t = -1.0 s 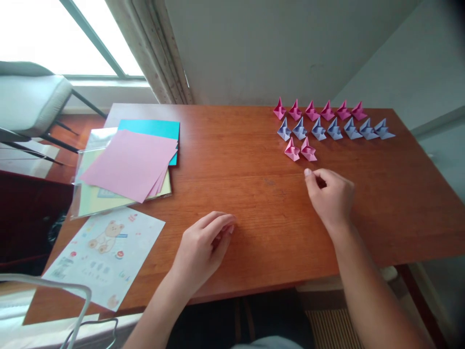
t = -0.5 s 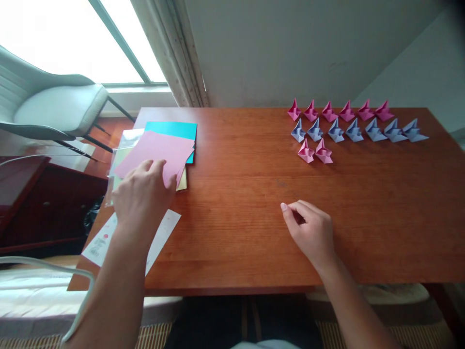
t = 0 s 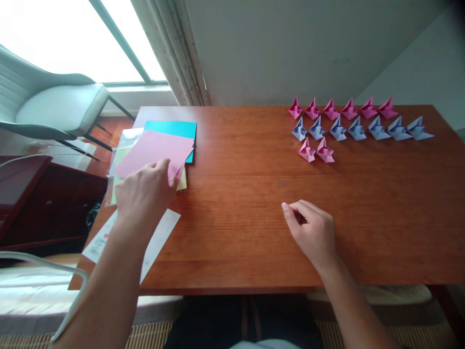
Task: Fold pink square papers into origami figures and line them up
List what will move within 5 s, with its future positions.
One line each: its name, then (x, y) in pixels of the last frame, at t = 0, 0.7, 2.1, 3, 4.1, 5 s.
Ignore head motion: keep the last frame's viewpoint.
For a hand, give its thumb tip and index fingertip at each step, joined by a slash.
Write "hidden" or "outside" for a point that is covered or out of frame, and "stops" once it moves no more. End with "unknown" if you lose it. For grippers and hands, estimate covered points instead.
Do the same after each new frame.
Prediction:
pink square paper sheet: (155, 156) (191, 150) (262, 225) (262, 236) (260, 234) (256, 213)
left hand: (178, 174)/(170, 166) (181, 182)/(182, 178) (237, 225)/(237, 211) (241, 228)/(233, 200) (239, 224)/(239, 224) (239, 210)/(240, 195)
right hand: (284, 206)/(292, 223) (285, 205)/(289, 221) (293, 216)/(299, 189) (289, 219)/(291, 200) (289, 214)/(296, 186) (286, 239)/(281, 242)

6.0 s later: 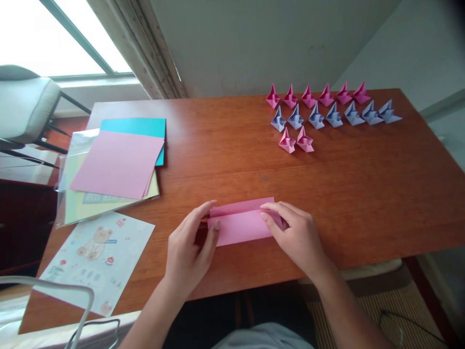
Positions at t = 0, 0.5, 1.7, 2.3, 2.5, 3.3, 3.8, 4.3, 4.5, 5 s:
left hand: (216, 224)/(216, 205) (256, 270)/(260, 239) (264, 263)/(261, 232) (223, 220)/(201, 177) (227, 221)/(223, 204) (219, 214)/(216, 214) (222, 214)/(216, 213) stops
right hand: (266, 215)/(260, 212) (265, 211)/(258, 210) (266, 209)/(266, 207) (281, 213)/(283, 214) (282, 211)/(284, 211) (279, 206)/(280, 206) (279, 207)/(280, 206) (279, 208)/(283, 207) stops

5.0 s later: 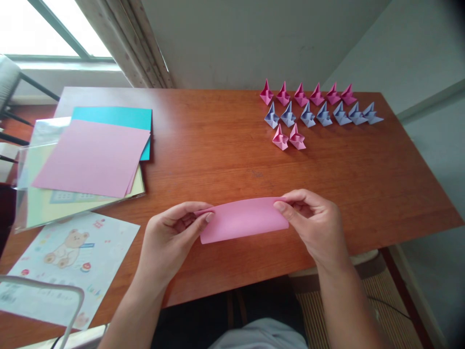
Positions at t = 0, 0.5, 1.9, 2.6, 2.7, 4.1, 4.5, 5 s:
pink square paper sheet: (243, 218) (245, 221) (246, 221) (243, 220) (243, 220) (232, 214) stops
left hand: (217, 215)/(212, 211) (216, 216)/(211, 207) (216, 217)/(213, 209) (214, 216)/(209, 206) (214, 216)/(209, 206) (199, 207)/(203, 210) (205, 213)/(222, 207) (221, 219)/(228, 216)
right hand: (274, 204)/(278, 205) (277, 206)/(281, 206) (277, 206)/(283, 204) (276, 206)/(281, 208) (276, 206)/(280, 208) (255, 199)/(260, 205) (252, 201)/(241, 204) (239, 209)/(233, 210)

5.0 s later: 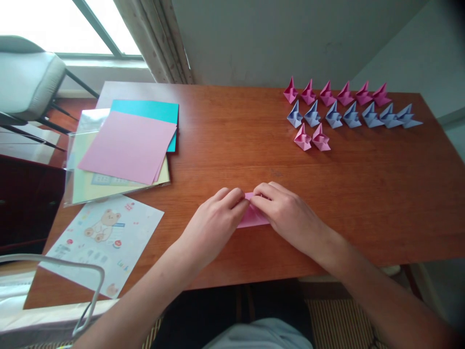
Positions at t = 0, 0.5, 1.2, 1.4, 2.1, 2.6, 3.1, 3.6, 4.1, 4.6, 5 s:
left hand: (238, 213)/(245, 210) (250, 257)/(249, 218) (258, 275)/(252, 218) (259, 274)/(252, 217) (260, 274)/(252, 217) (261, 283)/(259, 219) (243, 292)/(242, 226) (247, 275)/(231, 232) (260, 274)/(246, 229) (269, 277)/(255, 226) (231, 270)/(219, 229)
right hand: (256, 204)/(250, 206) (270, 235)/(254, 217) (307, 254)/(282, 221) (305, 253)/(285, 220) (302, 248)/(284, 219) (281, 244)/(261, 219) (281, 243)/(262, 219) (275, 237)/(260, 218) (269, 251)/(255, 225) (300, 247)/(283, 221) (301, 242)/(281, 221)

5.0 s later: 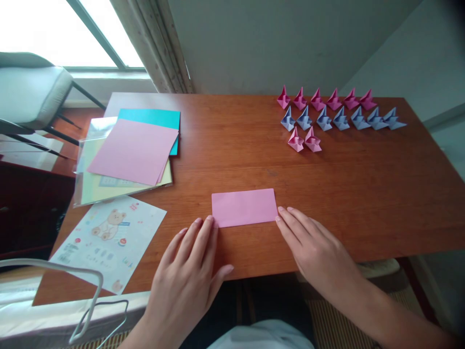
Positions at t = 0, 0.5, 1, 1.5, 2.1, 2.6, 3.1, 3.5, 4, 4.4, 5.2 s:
pink square paper sheet: (244, 207) (244, 205) (245, 204) (260, 215) (257, 224) (253, 219) (246, 192) (257, 188) (249, 169) (248, 179) (250, 198)
left hand: (230, 264)/(219, 226) (238, 234)/(244, 218) (237, 221)/(245, 218) (243, 223)/(251, 216) (218, 222)/(222, 228) (238, 216)/(239, 223) (237, 183)/(240, 188) (238, 184)/(239, 181) (235, 184)/(236, 185) (231, 186)/(228, 197) (244, 192)/(239, 196)
right hand: (297, 237)/(277, 218) (263, 225)/(251, 213) (267, 217)/(258, 216) (282, 215)/(269, 217) (277, 202)/(272, 207) (260, 184)/(258, 185) (260, 178)/(252, 177) (263, 175)/(257, 175) (268, 179)/(263, 190) (274, 167)/(264, 162) (253, 192)/(254, 188)

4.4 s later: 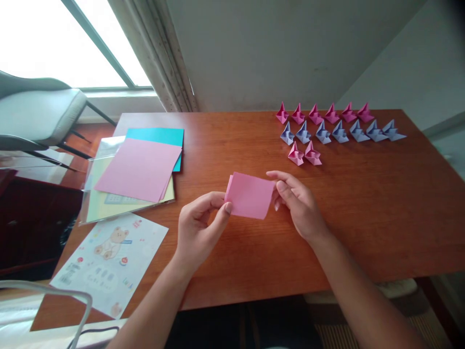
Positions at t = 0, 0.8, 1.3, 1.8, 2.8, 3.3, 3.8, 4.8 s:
pink square paper sheet: (250, 196) (252, 215) (257, 219) (258, 220) (257, 223) (257, 223) (248, 222) (255, 221)
left hand: (233, 205)/(231, 216) (246, 210)/(242, 213) (248, 211)/(247, 219) (248, 213)/(248, 220) (248, 214)/(248, 220) (248, 214)/(248, 220) (246, 209)/(240, 211) (242, 206)/(235, 209)
right hand: (276, 184)/(265, 178) (255, 209)/(256, 205) (259, 204)/(259, 206) (259, 204)/(260, 207) (261, 206)/(263, 212) (261, 207)/(263, 211) (260, 210)/(263, 215) (269, 206)/(271, 213)

